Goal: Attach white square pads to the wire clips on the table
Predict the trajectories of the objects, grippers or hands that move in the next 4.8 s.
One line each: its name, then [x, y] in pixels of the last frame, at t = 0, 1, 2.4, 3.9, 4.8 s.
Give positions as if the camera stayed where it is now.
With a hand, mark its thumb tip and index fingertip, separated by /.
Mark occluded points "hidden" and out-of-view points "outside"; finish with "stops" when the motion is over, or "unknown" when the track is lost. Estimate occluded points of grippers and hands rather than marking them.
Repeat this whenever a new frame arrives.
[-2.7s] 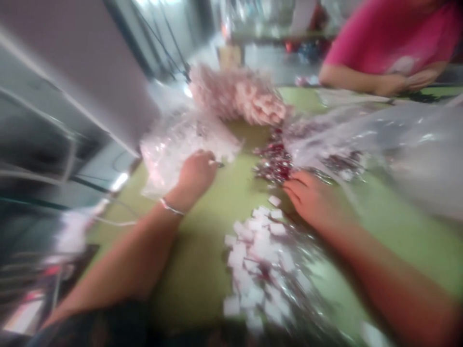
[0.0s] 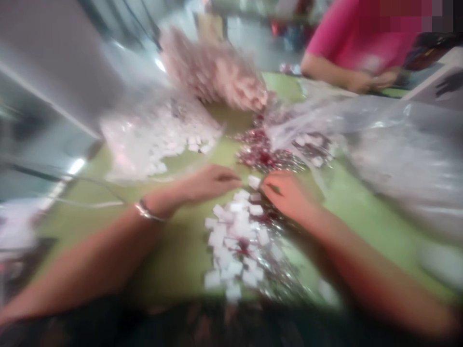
clear plastic bag of padded wire clips: [307, 133] [307, 133] [307, 133] [328, 122] [318, 109]
large bunch of padded wire clips: [242, 224] [235, 226] [230, 214] [366, 183] [376, 119]
left hand: [247, 184]/[242, 188] [235, 193]/[228, 202] [226, 174]/[223, 180] [301, 129]/[299, 135] [280, 147]/[287, 142]
right hand: [262, 186]/[261, 194] [248, 267]/[224, 203] [250, 228]/[232, 197] [364, 202]/[347, 210] [376, 90]/[384, 99]

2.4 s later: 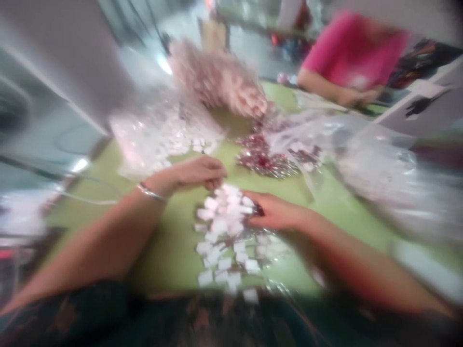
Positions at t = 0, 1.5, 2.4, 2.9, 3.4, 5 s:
clear plastic bag of padded wire clips: [298, 145] [318, 134] [310, 123] [309, 122] [300, 129] [308, 143]
large bunch of padded wire clips: [231, 210] [340, 186] [350, 136] [364, 135] [354, 152] hidden
left hand: [229, 175]/[225, 180] [295, 140]/[294, 145] [277, 154]/[283, 149] [274, 110]/[276, 108] [270, 127]/[265, 133] [256, 211]/[253, 181]
right hand: [249, 223]/[233, 196] [343, 202]/[330, 208] [354, 113]/[359, 120] [375, 124]/[364, 122] [368, 153]/[354, 151] [344, 269]/[320, 233]

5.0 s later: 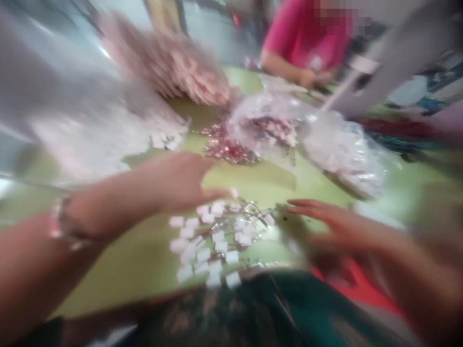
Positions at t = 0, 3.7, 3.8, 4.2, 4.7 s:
small bunch of padded wire clips: hidden [219, 239] [219, 239] [227, 237] [243, 237]
wire clip with white pad: hidden [253, 191] [253, 191] [239, 189] hidden

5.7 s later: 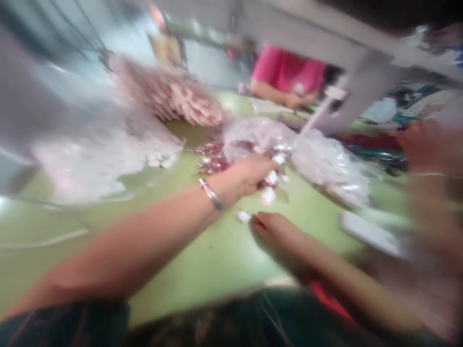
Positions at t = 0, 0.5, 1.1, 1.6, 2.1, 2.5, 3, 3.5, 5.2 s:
clear plastic bag of padded wire clips: [257, 140] [257, 140] [257, 140] [262, 132] [262, 137] stops
pile of red and silver wire clips: [213, 159] [213, 159] [213, 159] [237, 163] [229, 165] [219, 168] [229, 167] [226, 166] [230, 166]
wire clip with white pad: [246, 218] [284, 175] hidden hidden hidden hidden hidden hidden hidden
right hand: [256, 226]/[258, 234] [287, 177]/[295, 182] [263, 165]/[267, 174] [258, 147]/[259, 155] [250, 154]/[250, 160] [225, 173]/[221, 171] [234, 195]/[229, 193] [231, 190]/[222, 184] [238, 201]/[233, 200]

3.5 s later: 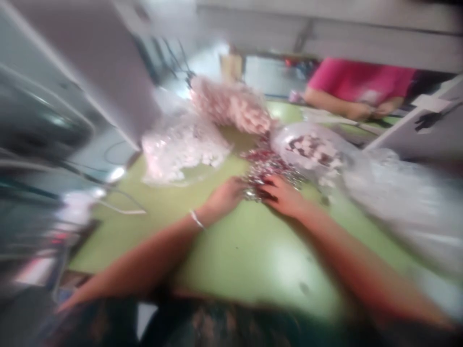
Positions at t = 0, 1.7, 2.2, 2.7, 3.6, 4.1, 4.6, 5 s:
white square pad: hidden hidden hidden hidden [250, 197] [251, 205] [255, 217] [248, 232]
thin wire clip: hidden hidden hidden hidden [276, 193] [262, 209] [262, 218] [259, 233]
right hand: [267, 198]/[259, 190] [271, 211]/[266, 208] [271, 210]/[266, 207] [269, 207]/[266, 204] [275, 196]/[271, 198] [267, 212]/[261, 212] [266, 220]/[266, 226] [255, 231]/[256, 235]

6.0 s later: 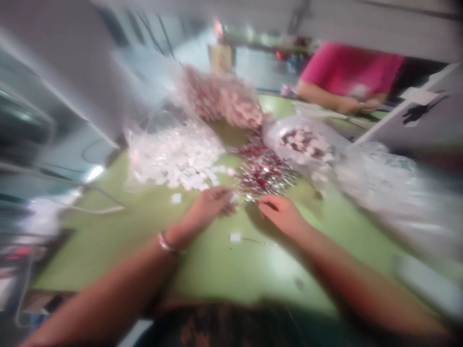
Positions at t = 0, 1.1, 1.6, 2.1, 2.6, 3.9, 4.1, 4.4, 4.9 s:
white square pad: [234, 199] [246, 223] [241, 243] stops
thin wire clip: [257, 201] [252, 224] [264, 243] stops
white square pad: hidden hidden hidden [231, 192] [240, 202] [244, 211] [247, 217] [252, 229] [249, 244]
thin wire clip: hidden hidden hidden [257, 199] [251, 208] [255, 214] [255, 220] [262, 229] [266, 249]
white square pad: [176, 199] [176, 199] [176, 199] [176, 199] [176, 199] [176, 199] [176, 199] [176, 199] [198, 201]
left hand: [232, 192]/[234, 194] [247, 225]/[246, 227] [221, 187]/[220, 187] [232, 193]/[231, 182] [242, 204]/[242, 196] [245, 215]/[245, 208] [248, 220]/[247, 215] [253, 232]/[252, 230] [190, 193]/[175, 201]
right hand: [261, 206]/[262, 214] [254, 226]/[259, 234] [259, 202]/[258, 206] [261, 203]/[258, 204] [256, 212]/[255, 221] [257, 218]/[259, 227] [255, 223]/[256, 231] [262, 229]/[264, 235] [262, 212]/[263, 213]

